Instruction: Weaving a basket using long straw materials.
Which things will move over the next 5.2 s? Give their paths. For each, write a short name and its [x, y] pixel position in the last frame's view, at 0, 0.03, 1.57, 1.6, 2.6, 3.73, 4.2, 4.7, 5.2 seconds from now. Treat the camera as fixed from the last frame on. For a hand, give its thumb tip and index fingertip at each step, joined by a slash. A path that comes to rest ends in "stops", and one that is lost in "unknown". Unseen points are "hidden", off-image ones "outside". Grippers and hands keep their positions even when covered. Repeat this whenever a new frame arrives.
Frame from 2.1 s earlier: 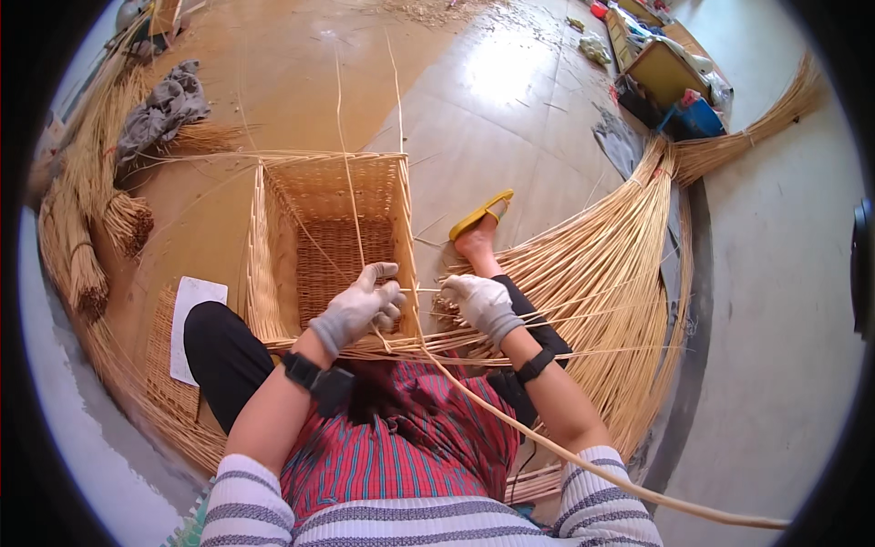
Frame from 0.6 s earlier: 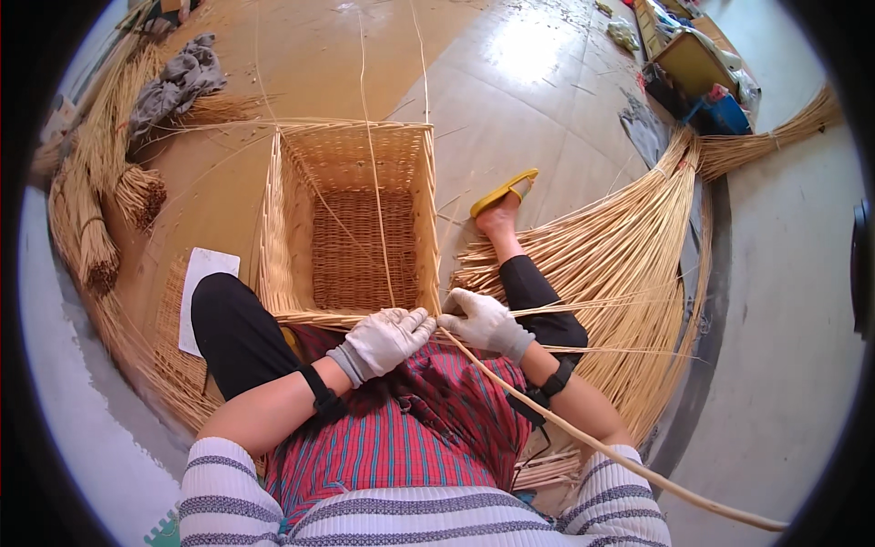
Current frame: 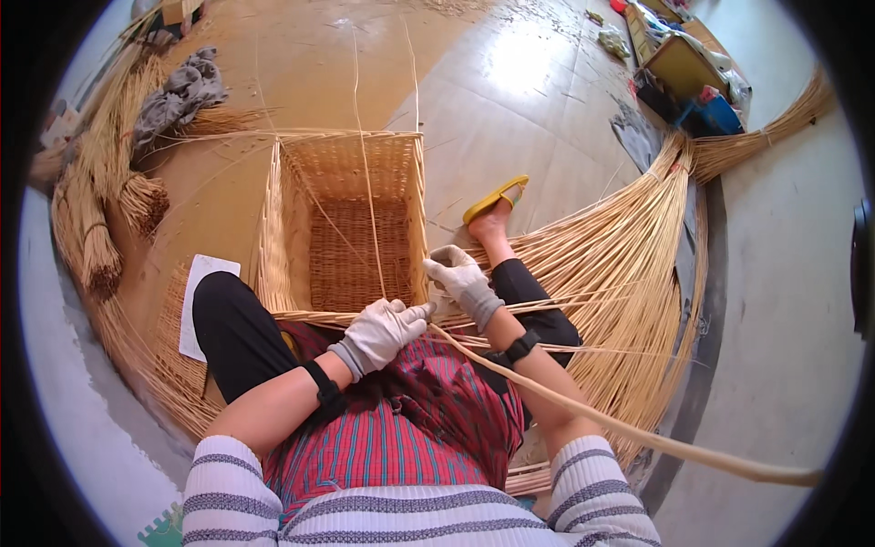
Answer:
rectangular woven straw basket: [344, 230] [344, 230] [351, 230] [352, 228] [361, 252] stops
left hand: [409, 335]/[419, 326] [410, 336]/[420, 326] [415, 325]/[411, 319] [414, 324]/[411, 319] [411, 356]/[407, 318] [434, 329]/[422, 289] [437, 291]/[434, 300] [443, 318]/[440, 294] [445, 318]/[444, 308]
right hand: [423, 268]/[429, 264] [422, 263]/[428, 261] [443, 301]/[450, 304] [437, 285]/[446, 289] [416, 331]/[426, 332] [456, 297]/[472, 285] [446, 306]/[443, 289] [388, 292]/[369, 270] [451, 320]/[459, 317]

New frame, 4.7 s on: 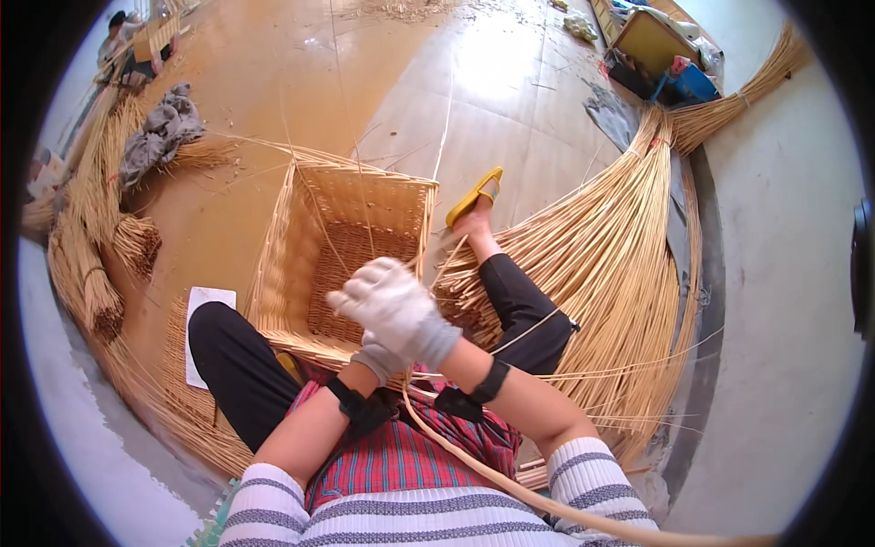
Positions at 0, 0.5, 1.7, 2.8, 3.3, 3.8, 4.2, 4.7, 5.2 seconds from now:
long straw strand: [520, 491] [520, 491] [520, 491] [520, 491] [520, 491] [565, 423] [380, 246] [384, 256] [405, 228]
left hand: [432, 322]/[427, 299] [433, 321]/[431, 312] [405, 308]/[400, 308] [399, 337]/[394, 324] [395, 385]/[401, 377] [391, 386]/[400, 380] [397, 360]/[394, 357] [414, 342]/[406, 327] [416, 352]/[407, 300]
right hand: [372, 302]/[350, 283] [439, 323]/[446, 319] [402, 321]/[405, 301] [422, 341]/[418, 331] [410, 371]/[422, 353] [404, 376]/[407, 366] [409, 361]/[419, 344] [435, 292]/[435, 285] [440, 189]/[438, 184]

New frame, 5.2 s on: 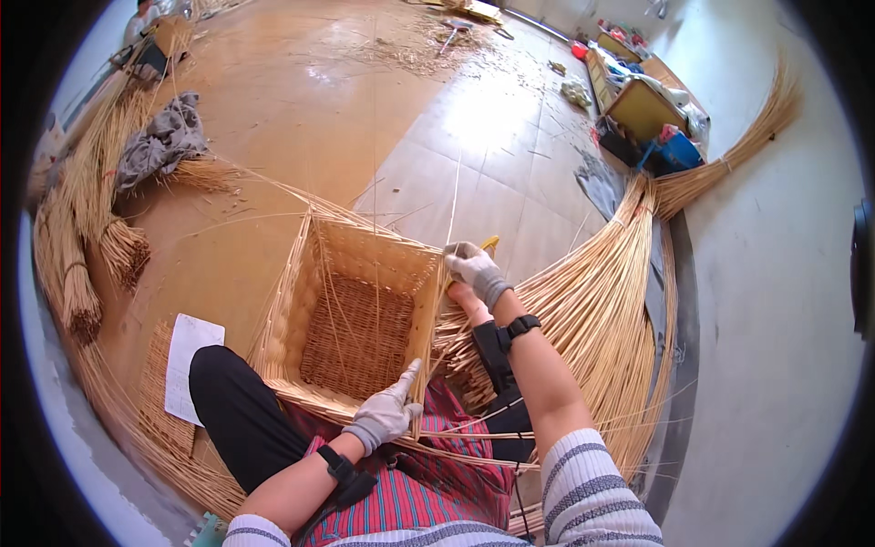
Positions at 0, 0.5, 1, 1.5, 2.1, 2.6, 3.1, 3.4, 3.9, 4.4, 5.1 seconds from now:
rectangular woven straw basket: [355, 320] [354, 312] [351, 310] [354, 313] [361, 317] [371, 311] [376, 313] [381, 314] [365, 314] stops
long straw strand: [436, 301] [447, 354] [408, 351] [391, 321] [407, 363] [422, 369] [443, 370] [465, 363] [486, 347] [491, 337] [456, 340]
left hand: [419, 409]/[413, 359] [425, 407]/[418, 359] [421, 405]/[416, 359] [408, 367]/[405, 341] [369, 358]/[388, 350] [364, 364]/[377, 357] [372, 365]/[382, 359] [396, 351]/[399, 340] [367, 366]/[374, 367] [428, 418]/[401, 409] [422, 410]/[408, 405]
right hand: [448, 255]/[445, 249] [442, 285]/[443, 271] [424, 315]/[419, 312] [398, 404]/[423, 367] [365, 446]/[367, 411] [358, 443]/[362, 419] [356, 440]/[362, 424] [373, 427]/[376, 412] [464, 322]/[464, 318] [462, 284]/[457, 278] [421, 396]/[426, 372]

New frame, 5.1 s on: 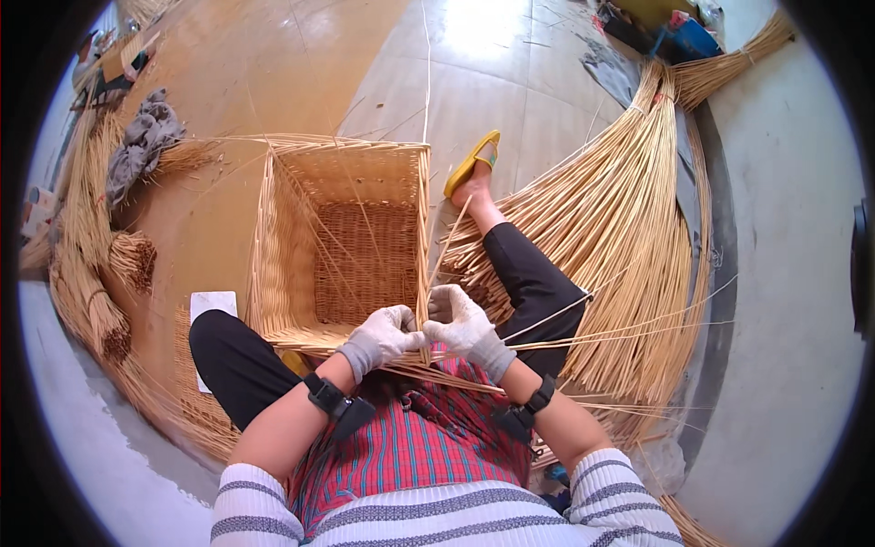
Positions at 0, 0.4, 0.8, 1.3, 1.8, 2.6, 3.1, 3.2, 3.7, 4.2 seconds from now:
rectangular woven straw basket: [343, 249] [343, 251] [341, 252] [338, 252] [316, 273] stops
thin straw strand: [602, 332] [602, 332] [602, 332] [602, 332] [567, 377] [405, 254] [400, 251] [395, 250] [398, 204] [422, 268]
left hand: [427, 340]/[413, 336] [432, 341]/[420, 334] [443, 349]/[418, 338] [426, 356]/[398, 331] [391, 395]/[368, 348] [394, 392]/[367, 335] [399, 378]/[375, 364] [397, 375]/[371, 360] [408, 305]/[386, 275] [405, 300]/[386, 273]
right hand: [424, 324]/[428, 296] [418, 328]/[437, 301] [423, 311]/[439, 298] [395, 305]/[419, 300] [408, 377]/[418, 368] [401, 311]/[414, 292] [389, 270]/[395, 275] [389, 271]/[395, 277] [405, 273]/[398, 249] [415, 276]/[432, 257]

